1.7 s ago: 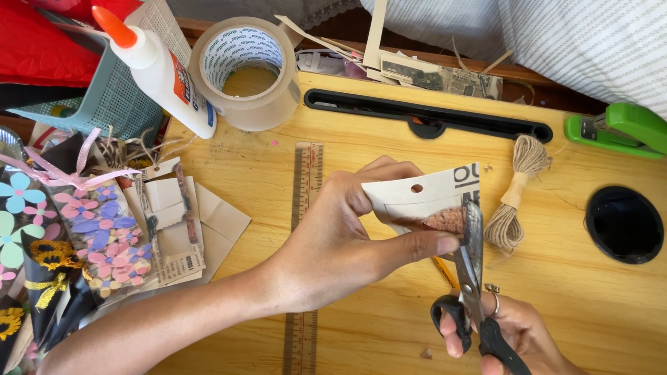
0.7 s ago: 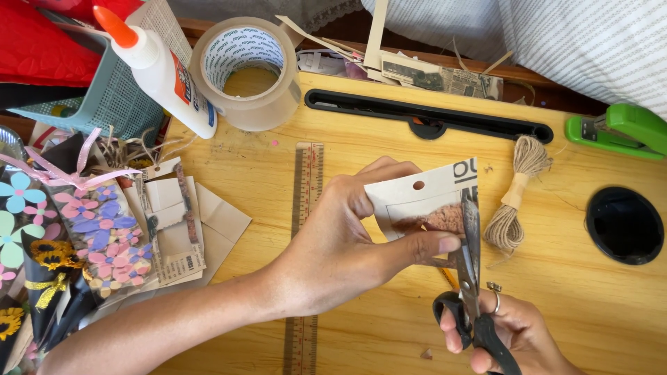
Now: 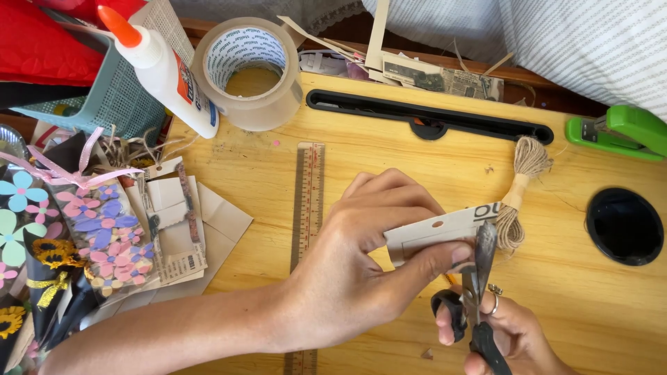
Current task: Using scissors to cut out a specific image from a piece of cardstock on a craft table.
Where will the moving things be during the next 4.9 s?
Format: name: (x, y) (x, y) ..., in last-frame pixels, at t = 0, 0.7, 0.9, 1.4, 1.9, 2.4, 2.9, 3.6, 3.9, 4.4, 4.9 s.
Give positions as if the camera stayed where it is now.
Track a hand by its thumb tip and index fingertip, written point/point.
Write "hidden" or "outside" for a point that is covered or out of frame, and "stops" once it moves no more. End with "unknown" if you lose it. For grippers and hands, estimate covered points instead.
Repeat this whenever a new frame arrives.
teddy bear printed cardstock: (440, 231) (437, 227) (434, 226) (441, 243) (439, 240) (439, 240) (446, 227) (418, 178) (427, 210) (426, 197) (414, 224)
black-handled scissors: (472, 296) (469, 292) (468, 291) (474, 294) (472, 293) (471, 291) (483, 299) (500, 302) (490, 297) (490, 292) (467, 292)
left hand: (470, 251)/(465, 258) (466, 244)/(451, 261) (463, 243)/(455, 256) (468, 262)/(458, 270) (466, 256)/(455, 268) (469, 257)/(454, 268) (471, 264)/(473, 242) (432, 198)/(434, 217) (442, 254)/(452, 242) (435, 238)/(448, 224) (423, 250)/(389, 272)
right hand: (470, 364)/(446, 319) (459, 360)/(444, 301) (458, 357)/(449, 305) (475, 366)/(442, 295) (459, 358)/(450, 284) (454, 353)/(448, 285) (501, 370)/(447, 290) (546, 374)/(462, 306) (527, 363)/(458, 300) (529, 361)/(463, 306) (505, 360)/(456, 325)

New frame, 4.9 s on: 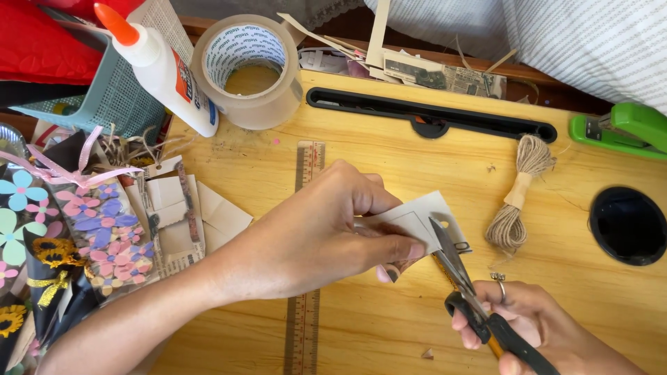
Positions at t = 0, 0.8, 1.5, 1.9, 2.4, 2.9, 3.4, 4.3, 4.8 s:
teddy bear printed cardstock: (415, 225) (417, 229) (414, 229) (414, 227) (423, 227) (429, 233) stops
left hand: (423, 251)/(389, 274) (432, 250)/(396, 279) (427, 251)/(398, 278) (427, 251)/(398, 278) (432, 245)/(420, 268) (434, 238)/(411, 267) (434, 238)/(403, 265) (436, 236)/(407, 268) (436, 235)/(410, 269)
right hand: (507, 362)/(457, 326) (477, 357)/(457, 311) (469, 353)/(457, 319) (471, 353)/(459, 320) (472, 353)/(461, 318) (473, 357)/(453, 314) (468, 348)/(454, 312) (465, 348)/(456, 312) (463, 342)/(454, 313)

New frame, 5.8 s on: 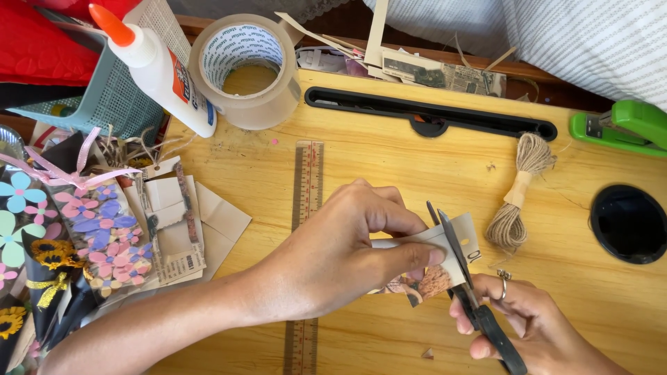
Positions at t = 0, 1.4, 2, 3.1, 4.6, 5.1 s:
teddy bear printed cardstock: (438, 248) (467, 255) (451, 188) (413, 131) (430, 98) (383, 165)
black-handled scissors: (466, 285) (496, 286) (512, 231) (587, 214) (494, 301) (489, 305)
left hand: (448, 253)/(423, 285) (448, 297)/(466, 263) (452, 242)/(465, 205) (408, 174)/(417, 135) (435, 186)/(460, 167) (454, 244)/(451, 242)
right hand: (465, 345)/(453, 314) (509, 365)/(461, 314) (513, 311)/(469, 286) (562, 300)/(530, 287) (525, 373)/(451, 304) (530, 361)/(453, 302)

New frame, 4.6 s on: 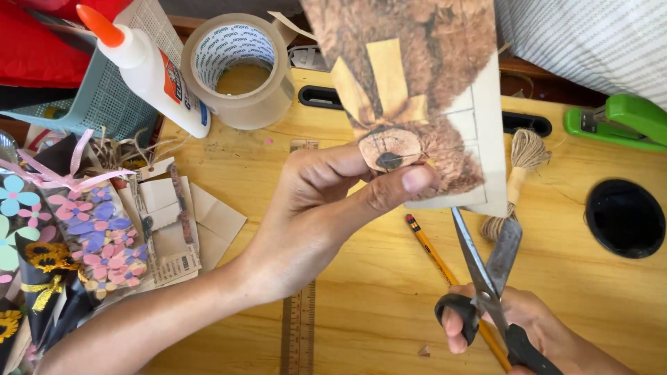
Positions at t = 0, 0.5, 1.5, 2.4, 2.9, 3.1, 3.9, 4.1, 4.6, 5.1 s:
teddy bear printed cardstock: (417, 94) (371, 162) (398, 188) (393, 187) (390, 185) (390, 183) (387, 180) (386, 178) (412, 191) (419, 207)
black-handled scissors: (488, 298) (483, 303) (465, 298) (462, 292) (461, 291) (462, 291) (461, 289) (461, 289) (469, 291) (471, 295)
left hand: (423, 183)/(448, 164) (443, 242)/(441, 240) (439, 256)/(434, 266) (437, 246)/(428, 255) (439, 246)/(427, 251) (438, 246)/(424, 254) (439, 246)/(423, 254) (437, 248)/(430, 257) (442, 250)/(441, 238) (450, 247)/(426, 262)
right hand: (518, 370)/(446, 302) (524, 358)/(448, 300) (491, 316)/(445, 308) (485, 365)/(440, 318) (481, 366)/(443, 317) (479, 367)/(444, 318) (468, 363)/(448, 322) (464, 362)/(448, 321) (460, 360)/(443, 304) (474, 304)/(443, 310)

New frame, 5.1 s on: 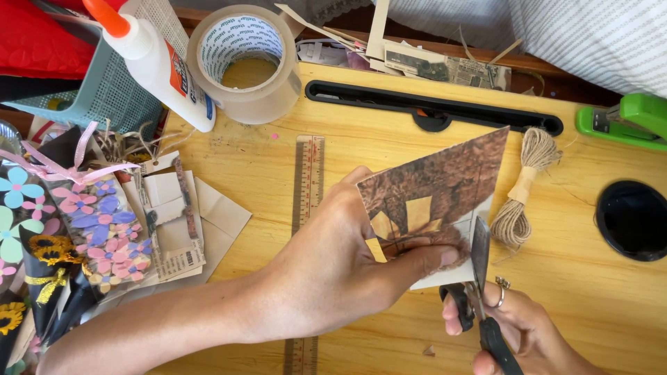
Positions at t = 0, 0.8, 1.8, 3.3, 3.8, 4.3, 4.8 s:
teddy bear printed cardstock: (434, 204) (440, 219) (438, 214) (465, 123) (482, 133) (473, 112) (460, 144)
black-handled scissors: (476, 294) (479, 300) (478, 296) (503, 282) (506, 274) (480, 284) (474, 279)
left hand: (465, 245)/(440, 260) (474, 258)/(453, 287) (478, 261)/(471, 290) (419, 205)/(419, 222) (420, 196)/(364, 213) (420, 181)/(418, 197) (430, 212)/(438, 225)
right hand: (479, 303)/(448, 309) (481, 365)/(454, 295) (466, 358)/(462, 286) (524, 365)/(469, 282) (528, 360)/(463, 287) (513, 364)/(458, 321) (507, 356)/(450, 316)

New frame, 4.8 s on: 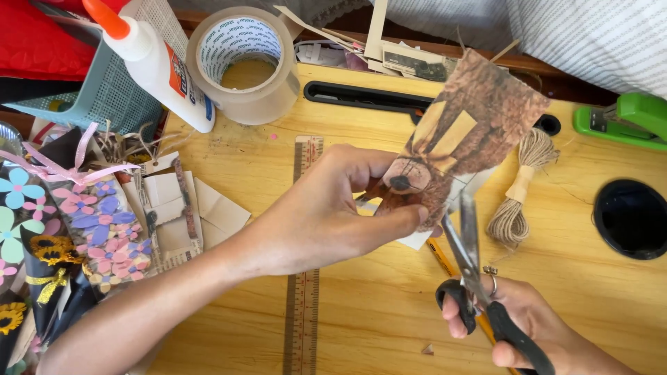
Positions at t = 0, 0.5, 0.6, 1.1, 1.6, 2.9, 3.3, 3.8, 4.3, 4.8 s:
teddy bear printed cardstock: (456, 143) (417, 172) (413, 167) (473, 140) (506, 147) (500, 209) (497, 215) stops
black-handled scissors: (472, 278) (468, 280) (470, 281) (475, 270) (477, 269) (470, 292) (464, 287) stops
left hand: (427, 211)/(435, 223) (436, 225)/(449, 219) (427, 221)/(434, 223) (440, 218)/(408, 229) (429, 220)/(396, 224) (432, 241)/(419, 260) (431, 239)/(400, 267) (433, 241)/(394, 272) (438, 239)/(408, 275) (435, 242)/(410, 275)
right hand: (505, 354)/(449, 315) (484, 354)/(447, 301) (488, 355)/(447, 303) (495, 348)/(449, 297) (493, 348)/(450, 299) (504, 366)/(447, 310) (484, 359)/(441, 303) (479, 357)/(445, 296) (480, 356)/(444, 294) (483, 359)/(451, 291)

